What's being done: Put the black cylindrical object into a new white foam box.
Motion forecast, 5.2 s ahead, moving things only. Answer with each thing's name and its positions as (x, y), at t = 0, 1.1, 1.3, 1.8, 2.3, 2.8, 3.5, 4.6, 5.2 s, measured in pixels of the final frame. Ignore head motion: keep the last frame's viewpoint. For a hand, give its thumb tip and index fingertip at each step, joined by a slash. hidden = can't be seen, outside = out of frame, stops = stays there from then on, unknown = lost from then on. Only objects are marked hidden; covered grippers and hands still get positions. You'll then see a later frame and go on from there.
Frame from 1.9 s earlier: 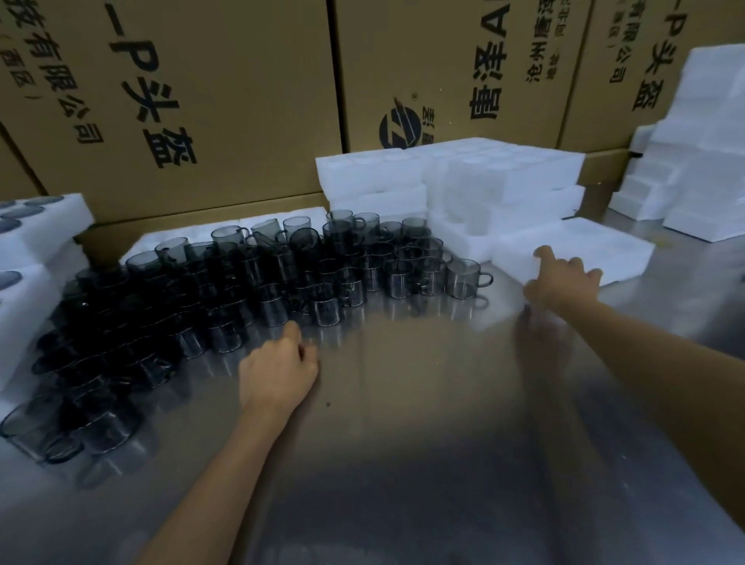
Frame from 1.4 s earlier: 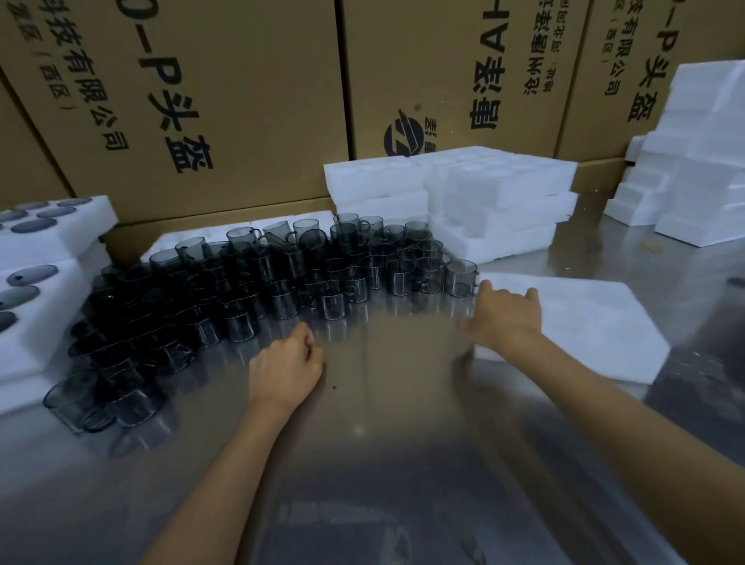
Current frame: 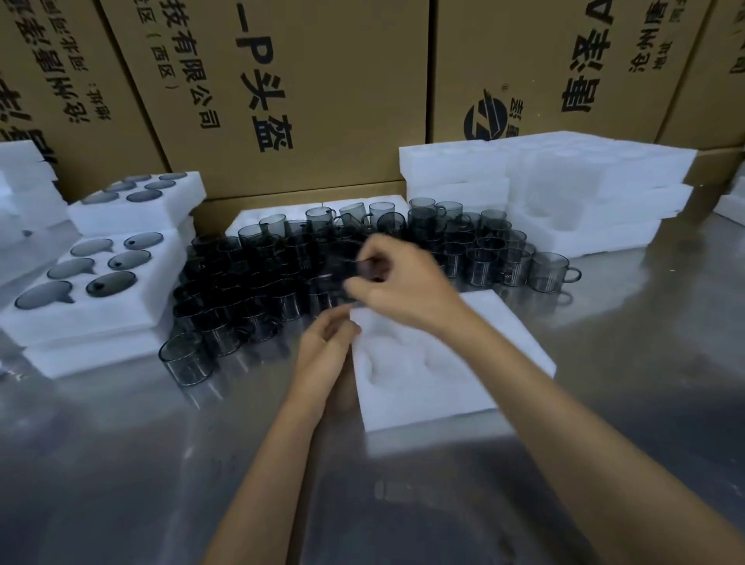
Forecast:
smoky glass cup: (347, 266) (385, 311) (389, 313) (386, 321) (393, 336) stops
smoky glass cup: (186, 359) (186, 359) (186, 359) (186, 359) (186, 359) (194, 348) (423, 291) (428, 317) (430, 322)
left hand: (355, 327)/(362, 308) (374, 324)/(364, 284) (372, 307)/(371, 285) (366, 327)/(369, 310) (269, 330)/(247, 298) (219, 352)/(183, 332) (410, 286)/(405, 261) (438, 314)/(431, 303) (425, 322)/(434, 308)
right hand: (346, 286)/(361, 278) (400, 309)/(382, 283) (401, 317)/(386, 289) (392, 331)/(378, 306) (393, 327)/(382, 306) (394, 327)/(383, 306) (451, 291)/(446, 289) (447, 322)/(436, 297) (440, 285)/(432, 276)

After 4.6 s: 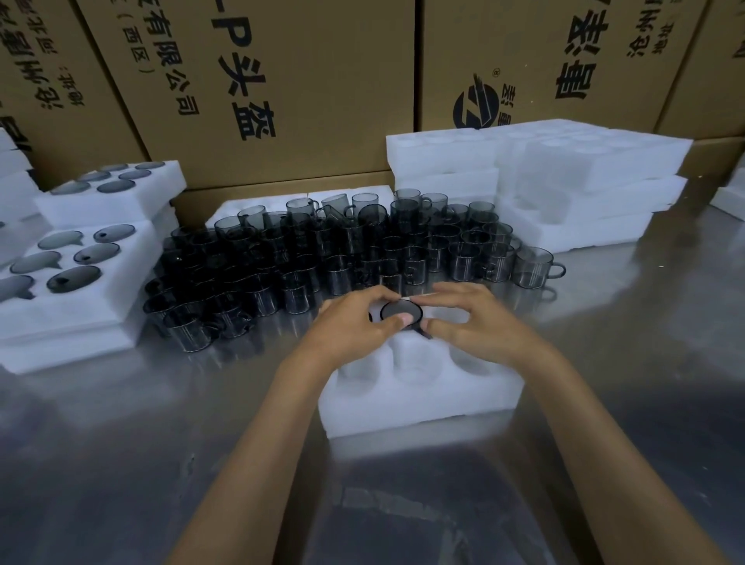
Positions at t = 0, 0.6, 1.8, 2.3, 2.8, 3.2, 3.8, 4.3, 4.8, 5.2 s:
smoky glass cup: (414, 273) (414, 273) (455, 319) (440, 323) (432, 317) stops
smoky glass cup: (532, 268) (532, 268) (532, 268) (532, 268) (537, 289) (487, 318) (464, 357) (452, 371) stops
left hand: (410, 312)/(404, 300) (397, 320)/(407, 305) (449, 313)/(447, 286) (428, 315)/(441, 301) (418, 312)/(433, 301) (444, 329)/(457, 278) (460, 386)/(449, 325) (426, 334)/(446, 317) (410, 314)/(416, 301) (409, 315)/(414, 300)
right hand: (419, 321)/(409, 294) (419, 280)/(412, 271) (471, 316)/(459, 289) (498, 289)/(489, 263) (521, 292)/(553, 293) (473, 351)/(481, 290) (460, 380)/(424, 320) (437, 424)/(430, 335) (428, 432)/(427, 338) (474, 282)/(465, 267)

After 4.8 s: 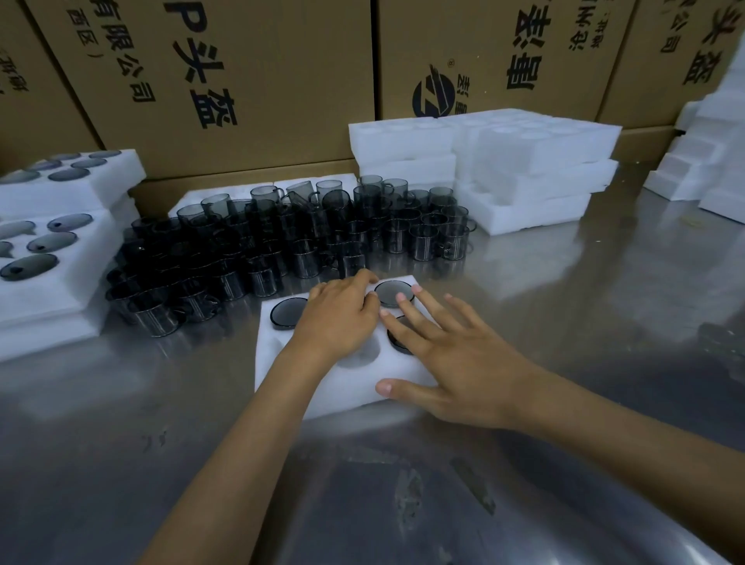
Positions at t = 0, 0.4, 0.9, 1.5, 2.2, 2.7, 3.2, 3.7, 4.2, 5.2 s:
smoky glass cup: (454, 241) (452, 242) (449, 244) (441, 246) (350, 322) (346, 329) (345, 334) stops
smoky glass cup: (199, 301) (199, 301) (199, 301) (199, 301) (199, 301) (199, 301) (199, 301) (199, 301) (198, 303) (302, 295)
left hand: (370, 287)/(376, 277) (369, 288)/(375, 276) (362, 280)/(373, 275) (339, 261)/(358, 254) (336, 283)/(337, 276) (333, 298)/(337, 288) (338, 305)/(330, 284) (340, 319)/(319, 277) (215, 317)/(193, 285) (285, 304)/(288, 244)
right hand: (383, 386)/(384, 306) (424, 253)/(418, 242) (470, 256)/(463, 250) (434, 255)/(432, 209) (318, 305)/(372, 306) (316, 312)/(370, 315) (333, 317)/(378, 300) (346, 325)/(364, 276) (349, 274)/(360, 283) (299, 315)/(280, 253)

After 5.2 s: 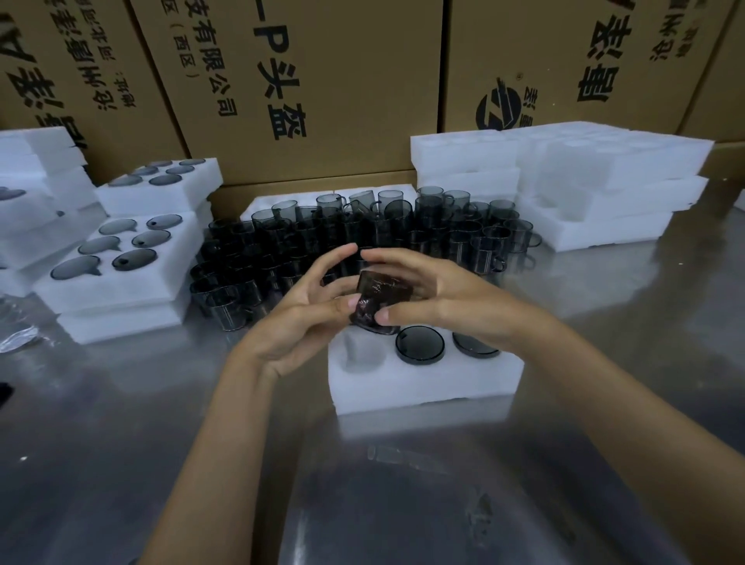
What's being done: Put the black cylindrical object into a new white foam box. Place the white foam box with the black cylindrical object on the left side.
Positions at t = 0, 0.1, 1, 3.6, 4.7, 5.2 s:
white foam tray: (424, 353) (424, 353) (424, 353) (182, 198) (105, 239) (152, 220)
smoky glass cup: (380, 301) (369, 306) (353, 347) hidden (137, 205) (137, 205)
left hand: (367, 308)/(364, 251) (356, 308)/(362, 262) (351, 320)/(356, 289) unknown
right hand: (377, 319)/(360, 259) (363, 321)/(356, 271) (330, 342)/(371, 341) (193, 181)/(247, 190) (119, 231)/(160, 250) (463, 175)/(459, 174)

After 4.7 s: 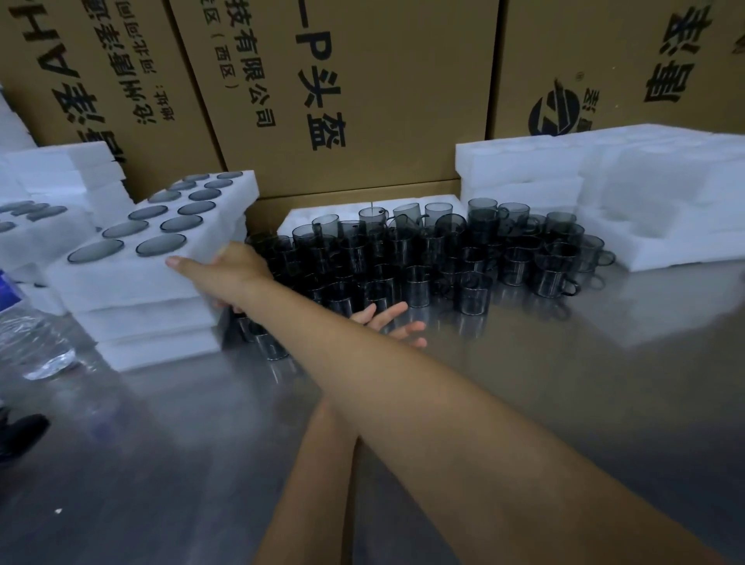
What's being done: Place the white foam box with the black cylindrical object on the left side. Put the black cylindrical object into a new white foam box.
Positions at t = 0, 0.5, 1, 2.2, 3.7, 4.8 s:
white foam tray: (145, 259) (197, 255) stops
white foam tray: (696, 172) (696, 172) (734, 165) (540, 392) (536, 379) (536, 379)
smoky glass cup: (474, 294) (474, 294) (474, 294) (474, 294) (461, 318) (464, 328)
right hand: (164, 255)/(205, 274) (539, 188)/(532, 187) (675, 209)/(682, 164) (465, 343)/(452, 333) (485, 319)/(471, 287) (482, 321)/(468, 308)

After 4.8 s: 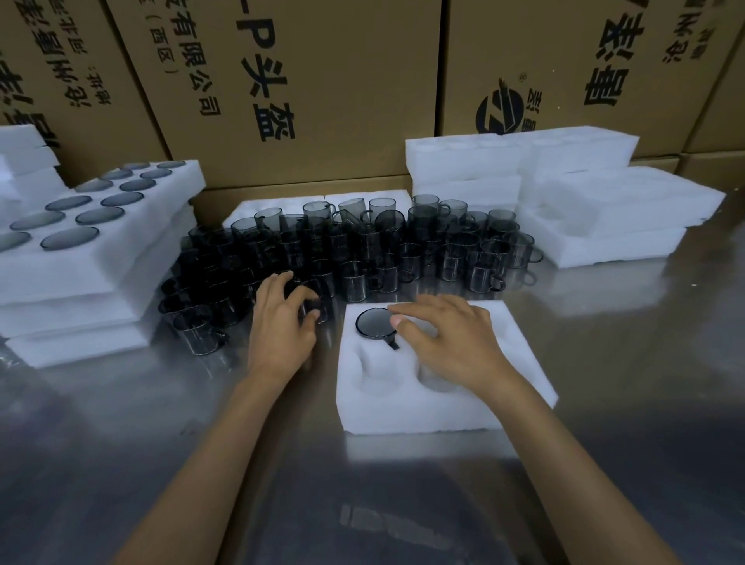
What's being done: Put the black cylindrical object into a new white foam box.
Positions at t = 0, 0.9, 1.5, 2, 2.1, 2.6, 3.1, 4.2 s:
white foam tray: (440, 368) (440, 368) (440, 368) (440, 368) (440, 368) (432, 370) (396, 375) (396, 376)
smoky glass cup: (376, 324) hidden hidden (400, 325) stops
smoky glass cup: (306, 302) (443, 292) (433, 315) (432, 322) (433, 322) (390, 327) stops
smoky glass cup: (273, 300) (273, 300) (273, 300) (273, 300) (273, 300) (274, 300) (349, 245) (450, 314)
left hand: (311, 312)/(312, 300) (460, 334)/(452, 260) (426, 324)/(433, 307) (425, 321)/(429, 304) (420, 315)/(427, 301) (275, 308)/(268, 299) (349, 243)/(339, 244) (443, 307)/(461, 292)
right hand: (395, 316)/(387, 304) (443, 311)/(452, 286) (451, 317)/(452, 304) (451, 337)/(446, 317) (454, 328)/(449, 313) (502, 316)/(494, 313) (474, 310)/(467, 297) (477, 299)/(466, 282)

